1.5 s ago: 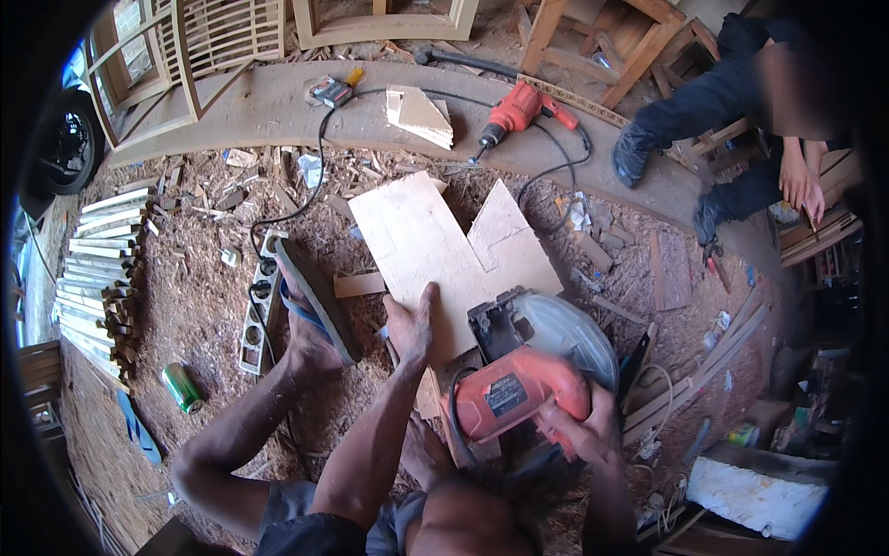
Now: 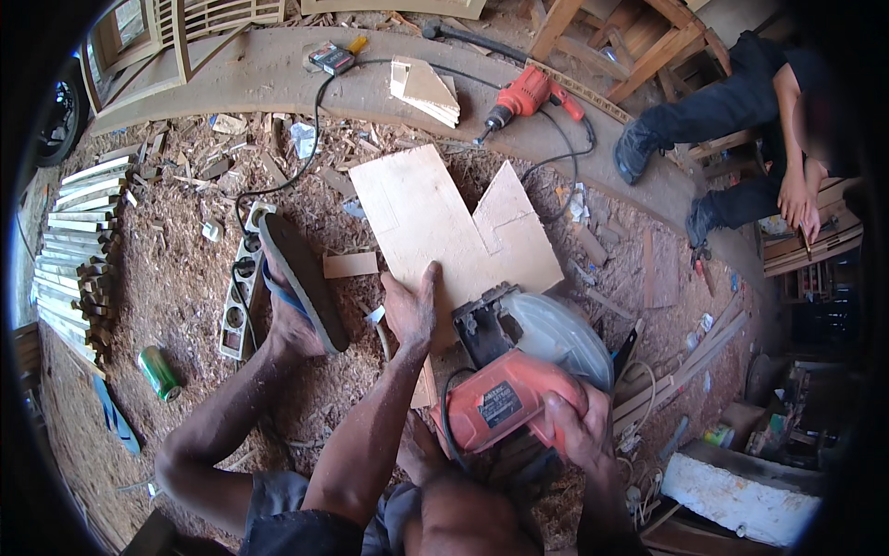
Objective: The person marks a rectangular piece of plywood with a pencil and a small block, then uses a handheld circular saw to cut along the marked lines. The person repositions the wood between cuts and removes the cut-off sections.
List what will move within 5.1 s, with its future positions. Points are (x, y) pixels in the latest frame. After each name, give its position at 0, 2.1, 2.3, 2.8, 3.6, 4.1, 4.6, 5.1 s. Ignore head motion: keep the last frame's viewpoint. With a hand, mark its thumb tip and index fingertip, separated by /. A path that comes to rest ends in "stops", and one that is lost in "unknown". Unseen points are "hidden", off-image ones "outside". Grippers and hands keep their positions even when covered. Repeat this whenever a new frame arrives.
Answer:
orange circular saw: (525, 381) (505, 351) (503, 345) (497, 337) (487, 315) (483, 307) (480, 298) (475, 292)
left hand: (436, 266)/(400, 276) (425, 267)/(406, 280) (424, 267)/(406, 281) (421, 268)/(406, 283) (416, 268)/(408, 285) (418, 270)/(405, 280) stops
right hand: (549, 396)/(544, 393) (542, 356)/(532, 369) (540, 351)/(528, 361) (533, 337)/(522, 350) (522, 311)/(509, 323) (518, 304)/(508, 317) (515, 298)/(501, 303) (512, 289)/(502, 306)

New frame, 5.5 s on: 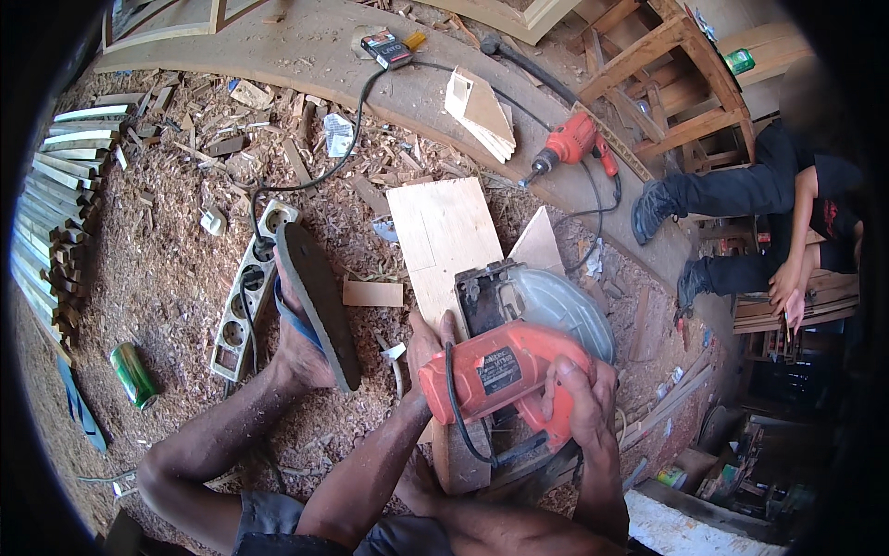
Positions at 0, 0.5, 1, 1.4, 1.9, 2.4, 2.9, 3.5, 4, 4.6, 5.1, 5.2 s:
orange circular saw: (522, 352) (519, 339) (576, 372) (712, 528) (630, 536) hidden hidden hidden hidden hidden hidden hidden
large pale plywood board: (447, 256) (443, 253) (437, 244) (417, 259) (341, 211) (308, 215) (347, 204) (356, 213) (363, 208) stops
angled plywood piece: hidden (517, 265) (517, 265) (517, 265) (517, 265) (517, 265) (517, 265) (508, 275) (592, 332) (509, 436) (493, 448) (486, 443)
left hand: (449, 314)/(427, 315) (451, 315)/(432, 319) (432, 305)/(418, 309) (397, 279)/(379, 274) (294, 265)/(299, 242) (263, 235)/(264, 237) (319, 219)/(312, 224) (329, 252)/(298, 234) (504, 338)/(492, 281) (463, 430)/(465, 394) (452, 442)/(440, 403) (443, 433)/(429, 398)
right hand: (564, 359)/(543, 373) (557, 342)/(541, 354) (593, 381)/(590, 365) (720, 549)/(717, 536) (630, 515)/(638, 505) (393, 443)/(395, 417) (539, 372)/(564, 349) (485, 325)/(538, 279) (560, 411)/(648, 347) (500, 505)/(593, 455) (496, 504)/(582, 458) (493, 504)/(579, 453)

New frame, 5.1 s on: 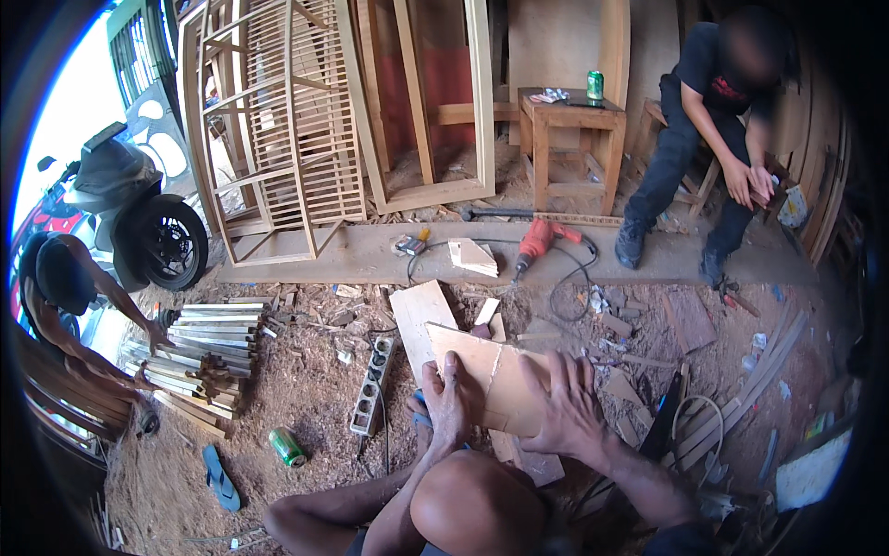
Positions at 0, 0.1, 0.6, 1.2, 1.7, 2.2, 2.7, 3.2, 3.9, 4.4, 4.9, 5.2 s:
orange circular saw: hidden hidden hidden hidden hidden hidden hidden (703, 524) (742, 512) (676, 407) (681, 425) (661, 423)
angled plywood piece: (493, 381) (489, 380) (475, 376) (491, 347) (531, 377) (521, 376) (522, 373) (516, 372) (520, 368) (519, 362) stops
left hand: (449, 355)/(452, 356) (447, 355)/(450, 359) (434, 354)/(440, 360) (436, 350)/(440, 356) (487, 373)/(485, 380) (495, 387)/(490, 389) (493, 388)/(486, 385) (481, 384)/(478, 380) (496, 380)/(489, 375) (497, 378)/(485, 374) (546, 406)/(540, 393) (544, 450)/(546, 460)
right hand: (525, 436)/(527, 354) (522, 435)/(524, 353) (511, 429)/(509, 348) (539, 345)/(535, 338) (568, 378)/(562, 375) (553, 376)/(551, 375) (680, 357)/(690, 336) (678, 534)/(686, 531) (720, 517)/(721, 509) (708, 461)/(716, 422) (721, 477)/(729, 436) (694, 467)/(701, 435)

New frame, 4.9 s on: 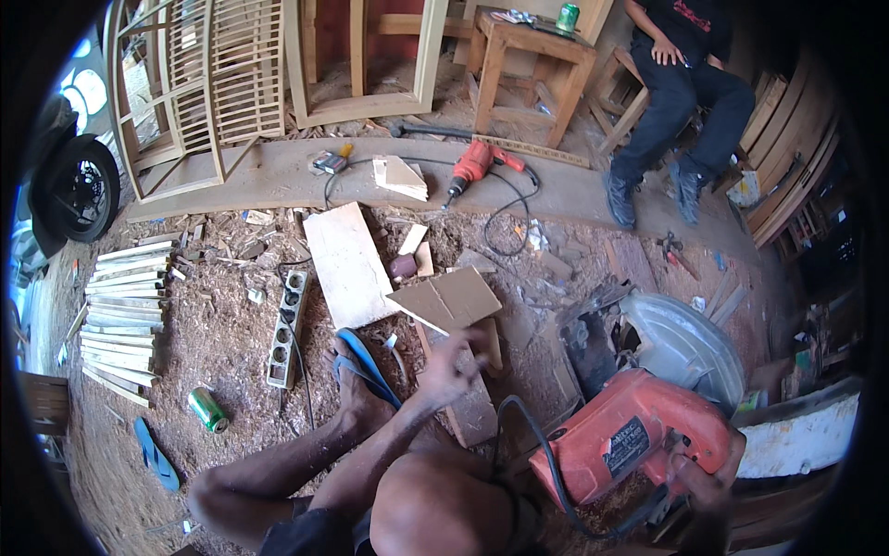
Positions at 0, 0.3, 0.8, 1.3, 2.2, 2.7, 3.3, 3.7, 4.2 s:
orange circular saw: (646, 406) (626, 403) (572, 379) (584, 349) (564, 356) stops
left hand: (483, 358)/(476, 341) (481, 405)/(483, 414) (382, 450)/(381, 450) (429, 457)/(432, 445) (432, 322)/(409, 321) (409, 325)/(365, 308) (394, 318)/(383, 305) stops
right hand: (683, 464)/(692, 421) (655, 450)/(662, 415) (580, 406)/(584, 389) (542, 379)/(541, 376) (479, 312)/(483, 314) (474, 323)/(500, 309) (488, 317)/(498, 304) stops

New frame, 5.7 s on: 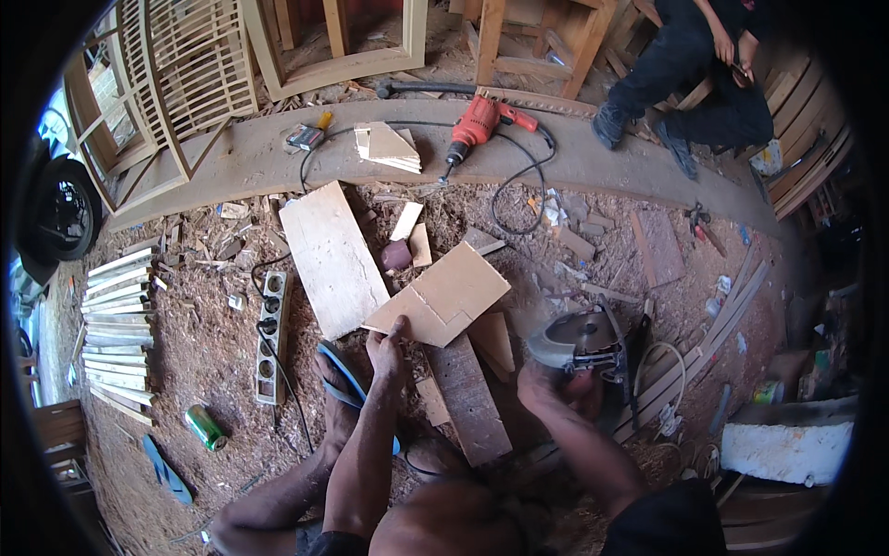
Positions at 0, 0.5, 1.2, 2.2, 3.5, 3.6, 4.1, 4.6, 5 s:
orange circular saw: (581, 354) (628, 383) (507, 375) (496, 366) (493, 359) (492, 357) (486, 354) stops
left hand: (401, 317)/(398, 314) (417, 317)/(410, 315) (417, 317)/(411, 313) (422, 315)/(418, 310) stops
right hand: (531, 377)/(534, 364) (618, 397)/(622, 370) (531, 413)/(533, 389) (515, 377)/(518, 375) (512, 371)/(515, 369) (512, 370)/(516, 368) (506, 364)/(511, 370) (503, 362)/(504, 358) (502, 357)/(505, 362)

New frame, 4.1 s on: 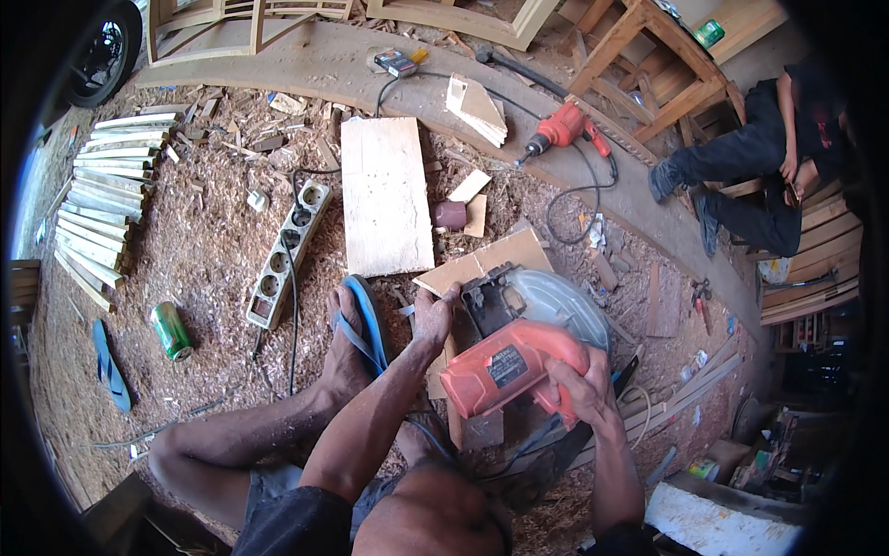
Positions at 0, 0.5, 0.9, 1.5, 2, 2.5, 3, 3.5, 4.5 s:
orange circular saw: (528, 345) (525, 341) (526, 338) (535, 361) (625, 423) (659, 484) (623, 502) hidden hidden
left hand: (456, 285)/(449, 278) (455, 283)/(450, 276) (455, 284)/(449, 279) (454, 280)/(448, 277) (452, 281)/(446, 276) (448, 278)/(441, 271) (431, 268)/(428, 265) (416, 259)/(411, 253) (415, 294)/(414, 276)
right hand: (552, 361)/(548, 367) (550, 357)/(543, 353) (550, 353)/(544, 358) (558, 374)/(554, 369) (641, 437)/(642, 429) (661, 476)/(661, 478) (578, 494)/(580, 491) (552, 479)/(557, 478) (513, 299)/(505, 292)

